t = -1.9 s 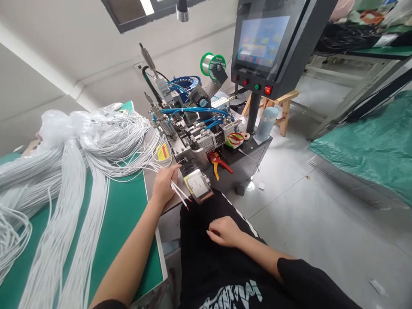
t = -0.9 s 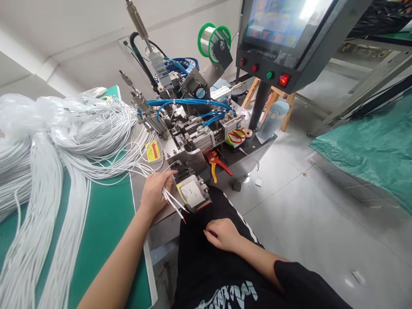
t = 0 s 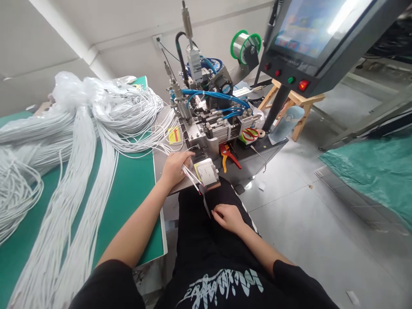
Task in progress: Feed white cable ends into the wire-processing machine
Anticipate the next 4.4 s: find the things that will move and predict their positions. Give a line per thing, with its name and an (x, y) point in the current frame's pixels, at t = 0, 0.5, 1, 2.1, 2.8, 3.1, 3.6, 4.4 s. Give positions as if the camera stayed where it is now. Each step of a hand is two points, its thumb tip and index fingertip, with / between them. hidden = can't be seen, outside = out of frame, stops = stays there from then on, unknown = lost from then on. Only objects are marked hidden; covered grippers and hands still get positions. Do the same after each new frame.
right hand: (214, 213)/(215, 217) (213, 210)/(215, 216) (213, 210)/(214, 215) (225, 195)/(228, 201) (239, 193)/(241, 198) (240, 194)/(242, 198) (237, 192)/(238, 197) (238, 192)/(239, 197)

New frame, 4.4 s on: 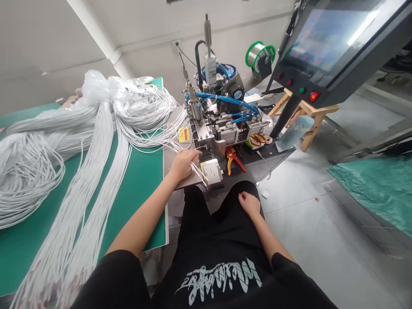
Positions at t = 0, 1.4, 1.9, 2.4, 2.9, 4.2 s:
right hand: (241, 195)/(241, 200) (245, 198)/(244, 203) (249, 198)/(248, 203) (213, 187)/(213, 192) (217, 167)/(219, 172) (212, 152)/(216, 156)

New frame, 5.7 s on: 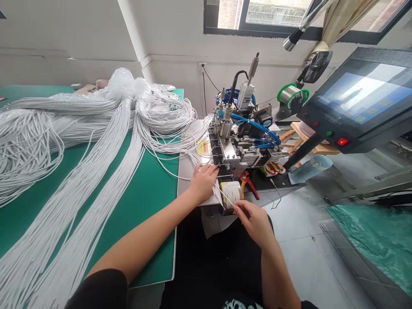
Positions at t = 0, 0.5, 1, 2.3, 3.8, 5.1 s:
left hand: (213, 179)/(221, 170) (220, 180)/(228, 177) (218, 181)/(227, 178) (219, 181)/(225, 177) (225, 179)/(224, 180) (218, 179)/(226, 177)
right hand: (236, 207)/(234, 211) (248, 189)/(246, 191) (241, 171)/(239, 176) (236, 204)/(236, 208) (240, 172)/(238, 178) (245, 190)/(243, 195)

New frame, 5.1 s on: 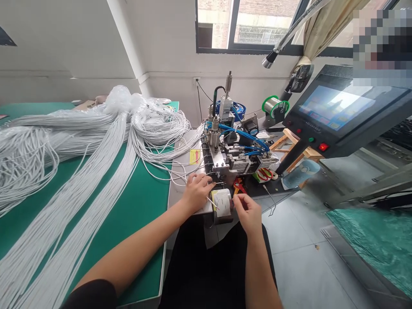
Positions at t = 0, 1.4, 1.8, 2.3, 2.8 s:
small bunch of white cables with stripped ends: (210, 201) (217, 183) (218, 184) (215, 184) hidden
right hand: (233, 197)/(232, 201) (225, 179)/(225, 183) (225, 181)/(227, 186) (230, 186)/(230, 192) (246, 220)/(249, 228)

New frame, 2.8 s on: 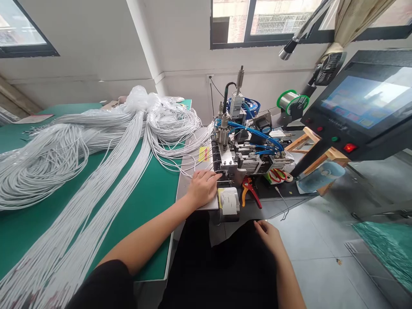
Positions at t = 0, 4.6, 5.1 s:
left hand: (215, 183)/(222, 176) (193, 119)/(194, 130) (192, 124)/(193, 136)

